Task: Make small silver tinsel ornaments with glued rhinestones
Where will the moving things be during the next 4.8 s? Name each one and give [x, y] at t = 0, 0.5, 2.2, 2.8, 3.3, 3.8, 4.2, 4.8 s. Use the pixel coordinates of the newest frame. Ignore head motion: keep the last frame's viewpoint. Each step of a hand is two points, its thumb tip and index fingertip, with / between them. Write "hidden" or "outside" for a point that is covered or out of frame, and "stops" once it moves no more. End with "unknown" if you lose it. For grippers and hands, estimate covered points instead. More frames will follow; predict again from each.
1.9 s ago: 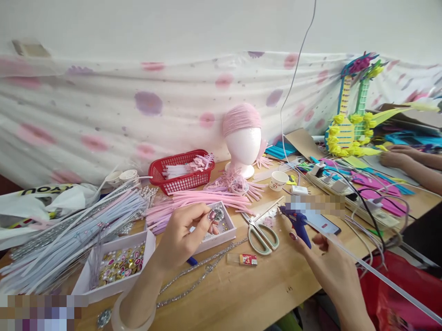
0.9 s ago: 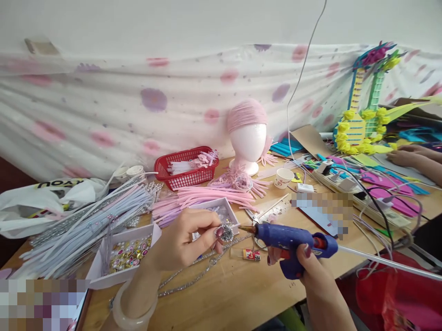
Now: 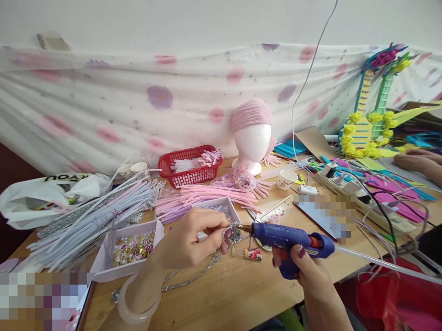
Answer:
blue hot glue gun: [290, 242] [290, 241] [317, 227] stops
coiled silver tinsel ornament: [234, 233] [233, 232] [224, 218] [234, 239] [234, 240] [237, 230] [242, 228] [242, 228]
left hand: [228, 231]/[224, 252] [227, 230]/[222, 251] [220, 214]/[216, 233] [228, 233]/[223, 259] [226, 236]/[224, 261] [231, 227]/[230, 250] [236, 223]/[237, 248] [235, 222]/[243, 249]
right hand: [293, 243]/[277, 262] [291, 243]/[280, 266] [303, 253]/[328, 274] [234, 247]/[241, 222] [237, 242]/[242, 232] [247, 227]/[244, 228] [256, 224]/[246, 230] [258, 226]/[248, 230]

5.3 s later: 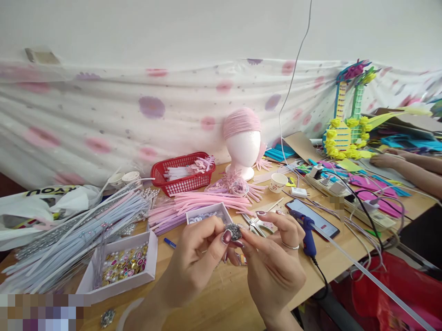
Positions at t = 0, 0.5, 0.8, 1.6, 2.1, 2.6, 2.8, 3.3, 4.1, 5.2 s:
coiled silver tinsel ornament: [233, 232] [234, 234] [234, 235] [236, 238] [236, 238] [231, 245] [231, 246] [232, 242] [240, 234] [236, 237]
left hand: [231, 231]/[234, 255] [231, 230]/[235, 256] [232, 232]/[235, 258] [233, 236]/[238, 266] [233, 240]/[240, 269] [230, 240]/[224, 273] [229, 243]/[223, 274] [231, 239]/[226, 268] [238, 236]/[242, 226] [237, 247]/[242, 228]
right hand: [248, 229]/[238, 233] [246, 231]/[240, 234] [245, 233]/[241, 237] [247, 235]/[242, 240] [248, 237]/[244, 246] [234, 243]/[237, 229] [233, 244]/[234, 237] [239, 239]/[238, 242] [246, 234]/[243, 239] [242, 236]/[243, 239]

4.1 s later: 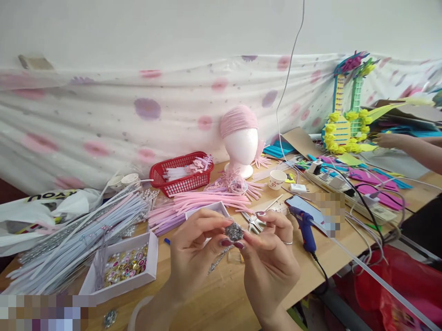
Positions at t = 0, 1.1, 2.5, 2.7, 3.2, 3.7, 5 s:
coiled silver tinsel ornament: [234, 233] [230, 236] [223, 260] [223, 260] [219, 247] [221, 254] [222, 233]
left hand: [232, 235]/[235, 225] [231, 245]/[235, 227] [233, 280]/[230, 252] [232, 280]/[232, 254] [232, 260]/[229, 243] [235, 269]/[228, 254] [227, 248]/[224, 223]
right hand: [241, 232]/[238, 237] [237, 234]/[237, 237] [227, 261]/[227, 264] [228, 264]/[228, 265] [224, 251]/[221, 252] [225, 253]/[225, 256] [227, 234]/[227, 236]

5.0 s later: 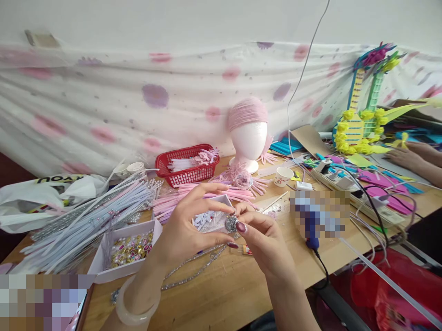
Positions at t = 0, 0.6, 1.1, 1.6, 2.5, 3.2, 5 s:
coiled silver tinsel ornament: [231, 223] [234, 219] [243, 212] [260, 216] [269, 263] [260, 301] [224, 271]
left hand: [236, 238]/[234, 214] [200, 199]/[205, 203] [200, 201]/[190, 213] [221, 202]/[215, 200] [242, 251]/[233, 243] [238, 300]/[228, 291] [220, 278]/[215, 273]
right hand: [237, 225]/[237, 227] [240, 221]/[237, 222] [250, 214]/[245, 215] [268, 219]/[262, 218] [278, 268]/[271, 265] [268, 306]/[264, 301] [314, 212]/[319, 202]

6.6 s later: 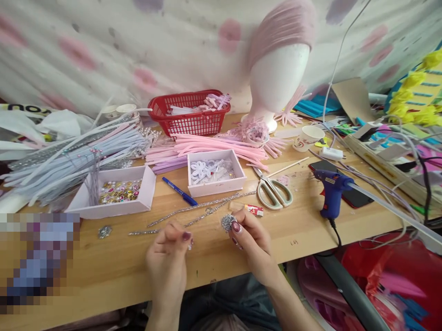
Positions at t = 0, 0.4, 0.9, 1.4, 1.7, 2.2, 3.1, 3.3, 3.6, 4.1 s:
coiled silver tinsel ornament: [228, 222] [225, 226] [222, 237] [221, 234] [222, 236] [222, 241] [222, 254] [221, 258] [222, 269] [222, 249]
left hand: [190, 228]/[184, 250] [213, 234]/[208, 213] [224, 244]/[223, 225] [226, 241]/[221, 222] [228, 241]/[222, 226] [233, 249]/[227, 231] [235, 269]/[227, 248] [233, 274]/[229, 250] [232, 284]/[233, 260] [233, 258]/[233, 237]
right hand: [235, 223]/[235, 238] [231, 225]/[232, 242] [228, 231]/[229, 247] [229, 230]/[228, 245] [229, 229]/[224, 243] [227, 237]/[231, 254] [223, 257]/[227, 259] [224, 265]/[228, 263] [226, 278]/[232, 275] [224, 247]/[225, 250]

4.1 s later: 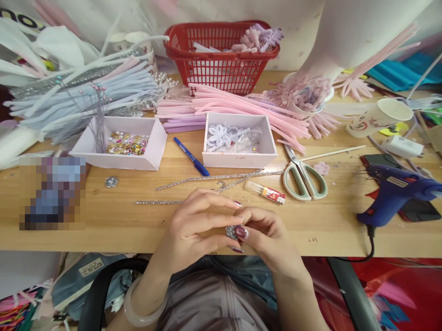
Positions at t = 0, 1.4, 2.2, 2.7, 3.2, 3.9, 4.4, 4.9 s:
coiled silver tinsel ornament: [232, 232] [231, 228] [230, 218] [224, 216] [226, 222] [227, 215] [226, 219] [225, 222]
left hand: [244, 245]/[249, 223] [232, 232]/[234, 223] [220, 216]/[235, 207] [223, 216]/[235, 203] [230, 225]/[236, 213] [225, 215]/[223, 216] [226, 217]/[221, 218] [223, 216]/[228, 218]
right hand: [235, 230]/[235, 233] [237, 231]/[234, 228] [232, 221]/[232, 219] [231, 219]/[227, 217] [234, 223]/[231, 228] [231, 219]/[223, 219] [231, 222]/[222, 226] [230, 222]/[226, 229]

